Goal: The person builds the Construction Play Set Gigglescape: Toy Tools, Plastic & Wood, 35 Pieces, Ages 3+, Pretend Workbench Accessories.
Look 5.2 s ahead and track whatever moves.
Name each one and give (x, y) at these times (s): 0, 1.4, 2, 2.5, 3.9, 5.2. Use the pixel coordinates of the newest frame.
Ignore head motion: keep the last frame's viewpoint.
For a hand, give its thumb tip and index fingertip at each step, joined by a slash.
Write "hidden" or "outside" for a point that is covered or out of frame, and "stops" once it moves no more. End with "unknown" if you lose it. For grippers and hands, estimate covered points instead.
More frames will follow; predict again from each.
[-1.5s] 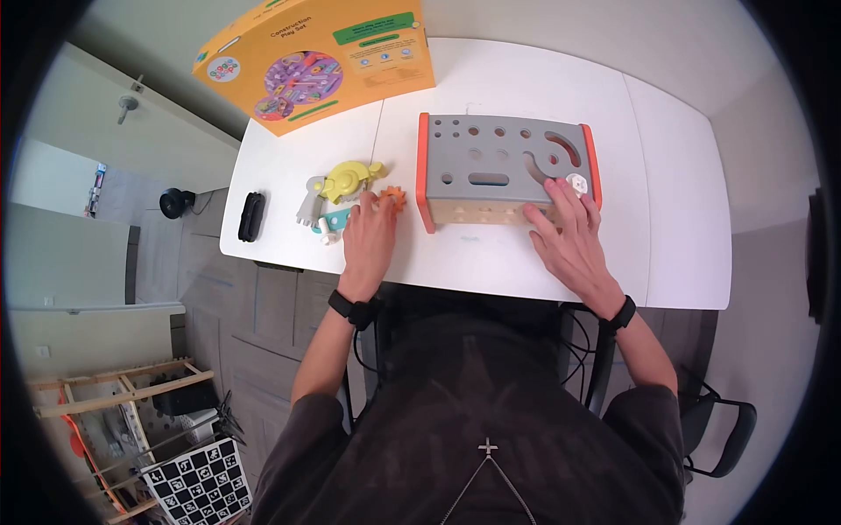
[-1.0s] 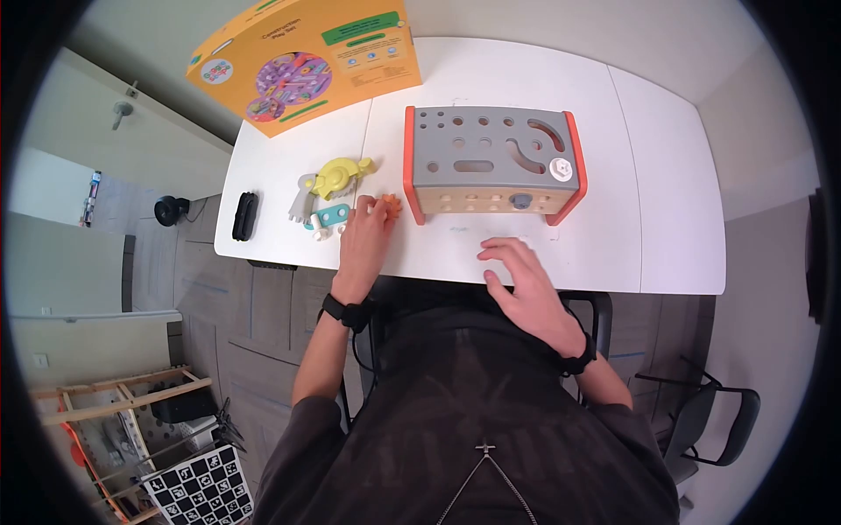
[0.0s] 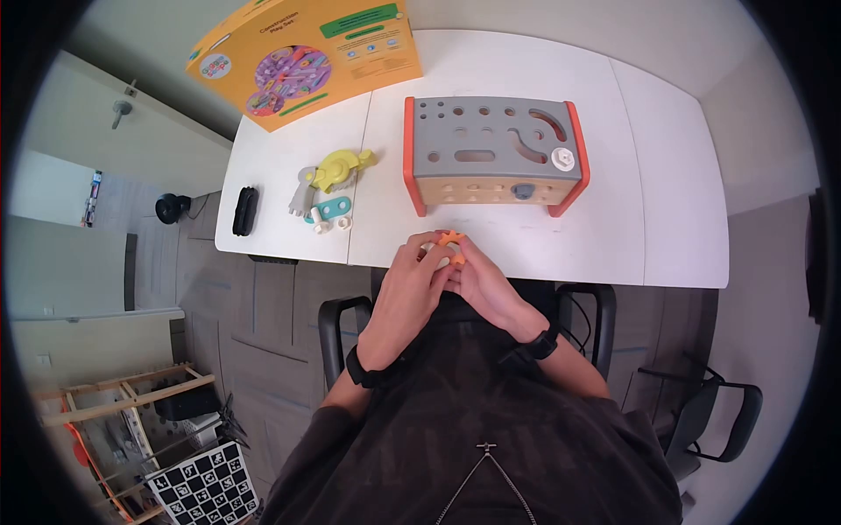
orange toy gear: (451, 245) (475, 216) (477, 209) (474, 199) (488, 192) (500, 197)
white toy bolt: (443, 257) (473, 211) (475, 205) (474, 203) (489, 198) (501, 203)
white toy bolt: (318, 220) (318, 220) (318, 220) (318, 220) hidden (399, 134)
left hand: (448, 272)/(450, 252) (467, 224)/(474, 163) (478, 217)/(475, 158) (478, 207)/(477, 158) (343, 208)/(327, 189) (392, 141)/(396, 127)
right hand: (466, 235)/(435, 235) (474, 219)/(452, 206) (485, 215)/(474, 198) (487, 214)/(477, 189) (483, 209)/(491, 182) (562, 213)/(574, 203)

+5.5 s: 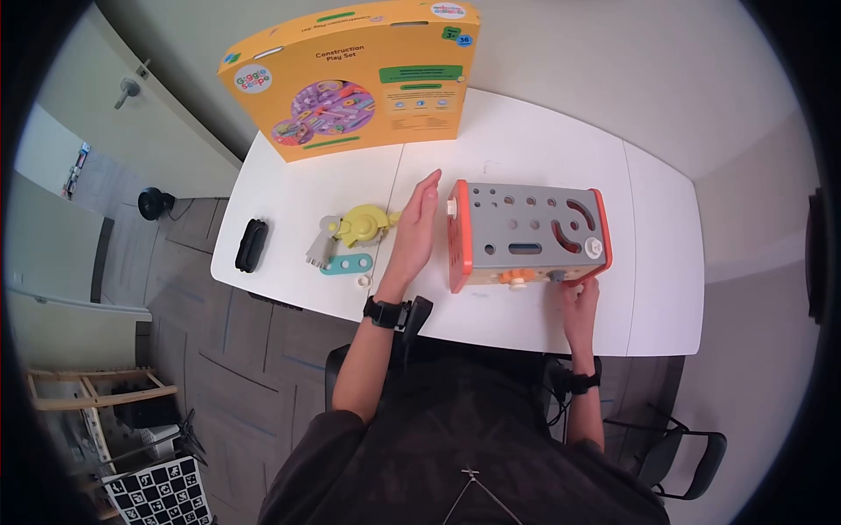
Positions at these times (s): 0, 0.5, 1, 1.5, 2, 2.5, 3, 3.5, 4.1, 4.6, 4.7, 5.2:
wooden toy workbench with red ends: (528, 234) (537, 255) (524, 279) (523, 270) (524, 270) (531, 261) (532, 260) (530, 258) (523, 257) (522, 260) stops
orange toy gear: (516, 276) (522, 241) (490, 225) (491, 216) (490, 215) hidden hidden hidden hidden hidden hidden hidden
white toy bolt: (516, 282) (528, 240) (491, 221) (491, 215) (490, 214) (495, 212) (497, 211) (495, 210) (495, 227) (494, 228) (493, 227) (495, 214)
white toy bolt: (451, 207) (453, 246) (456, 288) hidden hidden hidden hidden hidden (468, 278) (465, 280) (465, 281) hidden
white toy nut: (363, 281) (363, 281) (363, 281) (370, 274) (379, 267) (499, 257) (495, 267) (499, 280) (502, 271) (484, 282) (481, 282) (464, 281)
left hand: (432, 190)/(440, 174) (433, 219)/(435, 198) (430, 272)/(436, 271) (375, 278)/(361, 261) (383, 274)/(370, 270) (494, 269)/(499, 249) (499, 277)/(502, 258) (497, 293)/(511, 264) (467, 261)/(436, 221) (458, 261)/(443, 239) (458, 261)/(443, 239) (463, 270)/(445, 242)
right hand: (566, 286)/(574, 275) (607, 278)/(607, 265) (596, 279)/(596, 258) (595, 256)/(587, 244) (596, 253)/(587, 242) (592, 249)/(586, 236) (523, 289)/(526, 277) (500, 283)/(499, 282) (503, 280)/(512, 276) (488, 290)/(493, 280) (485, 288)/(488, 280) (465, 287)/(471, 280)

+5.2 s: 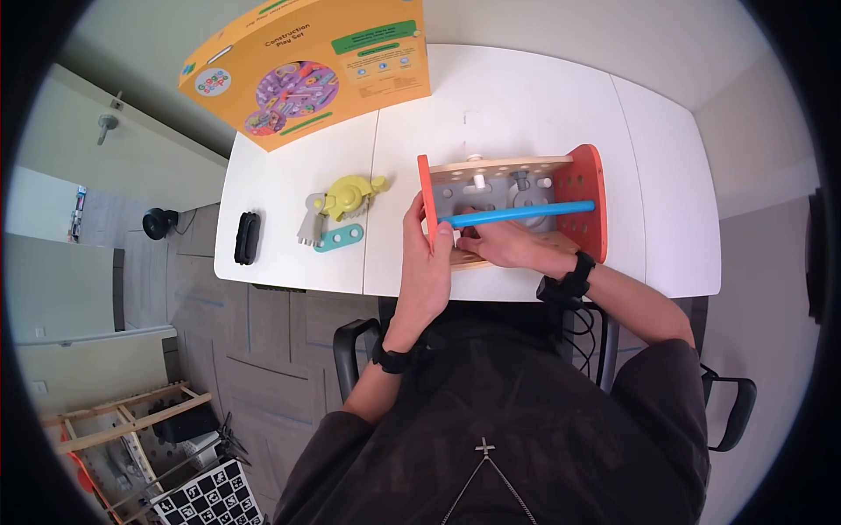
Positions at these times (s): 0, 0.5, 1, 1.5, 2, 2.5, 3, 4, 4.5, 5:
right hand: (459, 242)/(464, 234) (453, 227)/(460, 228) (451, 234)/(448, 232) (447, 229)/(455, 237) (448, 230)/(459, 231) (445, 236)/(451, 230) (447, 229)/(455, 236) (442, 235)/(454, 242) (450, 230)/(448, 234) (449, 234)/(447, 232)

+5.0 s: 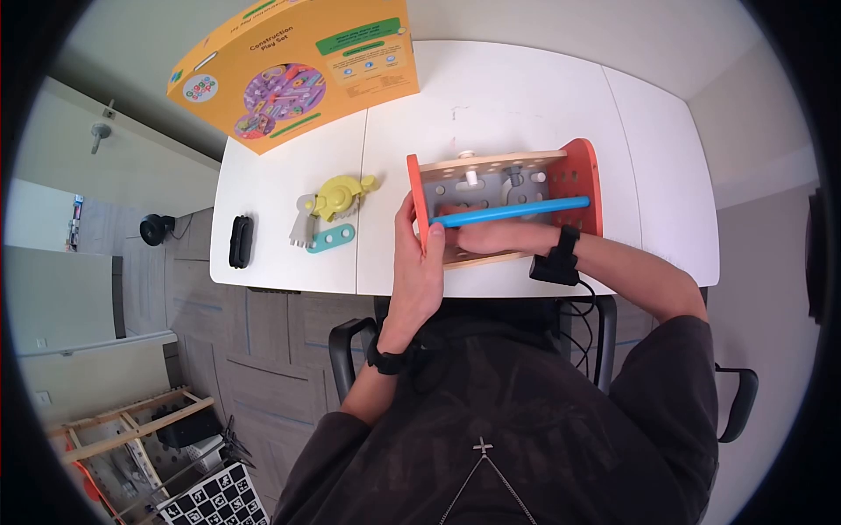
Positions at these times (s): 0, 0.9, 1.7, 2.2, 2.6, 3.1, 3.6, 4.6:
white toy bolt: (466, 156) (466, 156) (468, 155) (468, 155) (468, 155) (469, 155) (469, 155) (492, 151)
right hand: (439, 231)/(437, 229) (435, 229)/(442, 236) (433, 229)/(438, 232) (438, 234)/(441, 239) (443, 239)/(445, 243) (433, 234)/(440, 243) (441, 243)/(426, 235) (619, 185)/(590, 183)

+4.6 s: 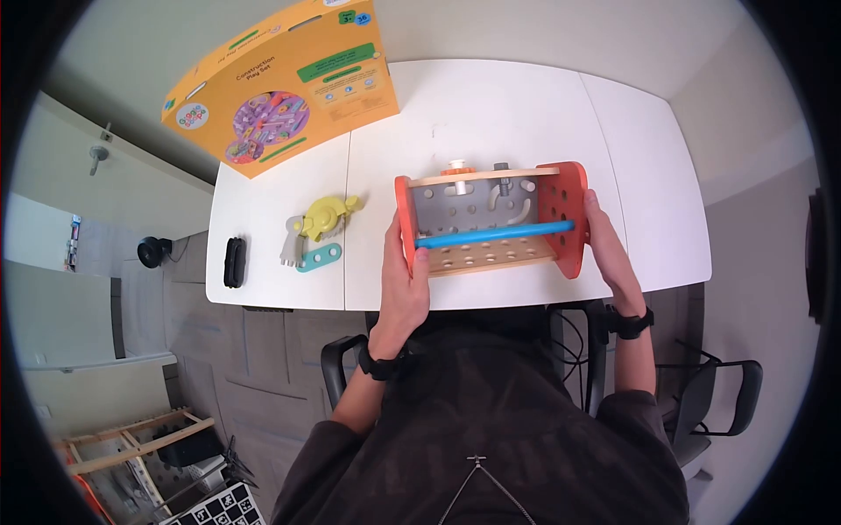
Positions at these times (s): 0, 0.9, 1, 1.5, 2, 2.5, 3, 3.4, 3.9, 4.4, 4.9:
wooden toy workbench with red ends: (490, 219) (483, 187) (485, 186) (484, 184) (486, 208) (487, 228) (480, 229) (476, 238) stops
orange toy gear: (457, 172) (458, 147) (460, 146) (461, 147) (463, 190) (467, 265) (462, 275) (461, 287) stops
white toy bolt: (457, 165) (456, 139) (458, 138) (460, 139) (464, 188) (468, 274) (464, 284) stops
white toy bolt: hidden (422, 193) (424, 192) hidden hidden hidden (381, 210) stops
yellow-green and gray toy saw: (322, 218) (322, 218) (322, 218) (322, 218) (322, 218) (322, 218) (322, 218) (321, 217) (320, 150) (400, 182) (406, 206)
left hand: (420, 247)/(403, 212) (395, 212)/(407, 210) (397, 210)/(409, 211) (401, 183)/(411, 197) (409, 253)/(398, 219) (420, 287)/(408, 256) (411, 294)/(407, 265) (301, 241)/(294, 211) (351, 170)/(326, 137) (414, 183)/(399, 143) (420, 197)/(406, 151)
right hand: (593, 189)/(566, 190) (573, 180)/(549, 173) (573, 182)/(551, 171) (565, 169)/(540, 174) (576, 229)/(554, 204) (558, 251)/(542, 236) (552, 241)/(536, 232) (594, 255)/(597, 201) (579, 215)/(558, 185) (496, 197)/(465, 171) (458, 192)/(417, 163)

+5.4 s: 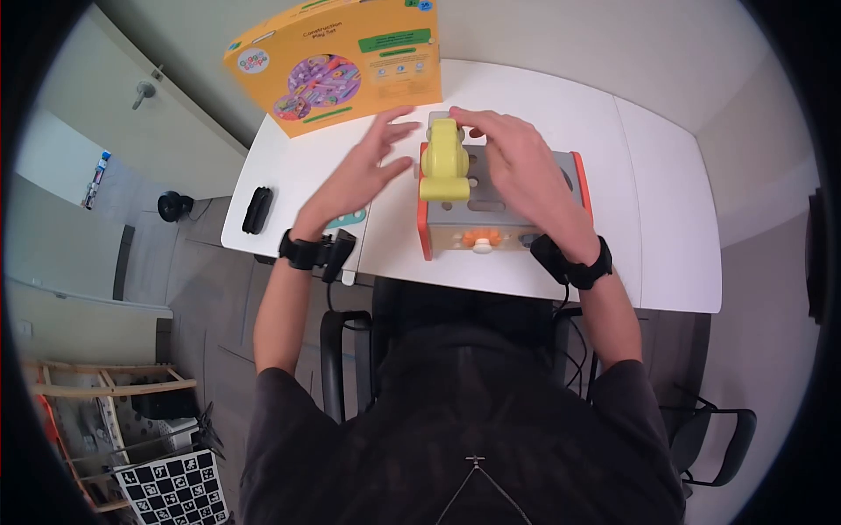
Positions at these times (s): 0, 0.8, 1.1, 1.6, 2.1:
yellow-green and gray toy saw: (444, 156) (445, 159) (445, 159) (444, 160) (445, 177)
teal strip with holes: (347, 219) (360, 193) (436, 201) (445, 207) (444, 205)
left hand: (413, 163)/(409, 112) (354, 211)/(352, 190) (422, 217)/(425, 186) (432, 220)/(433, 171) (379, 224)/(378, 181)
right hand: (491, 142)/(461, 119) (525, 169)/(506, 148) (493, 199)/(482, 172) (482, 210)/(467, 175) (478, 274)/(454, 230)

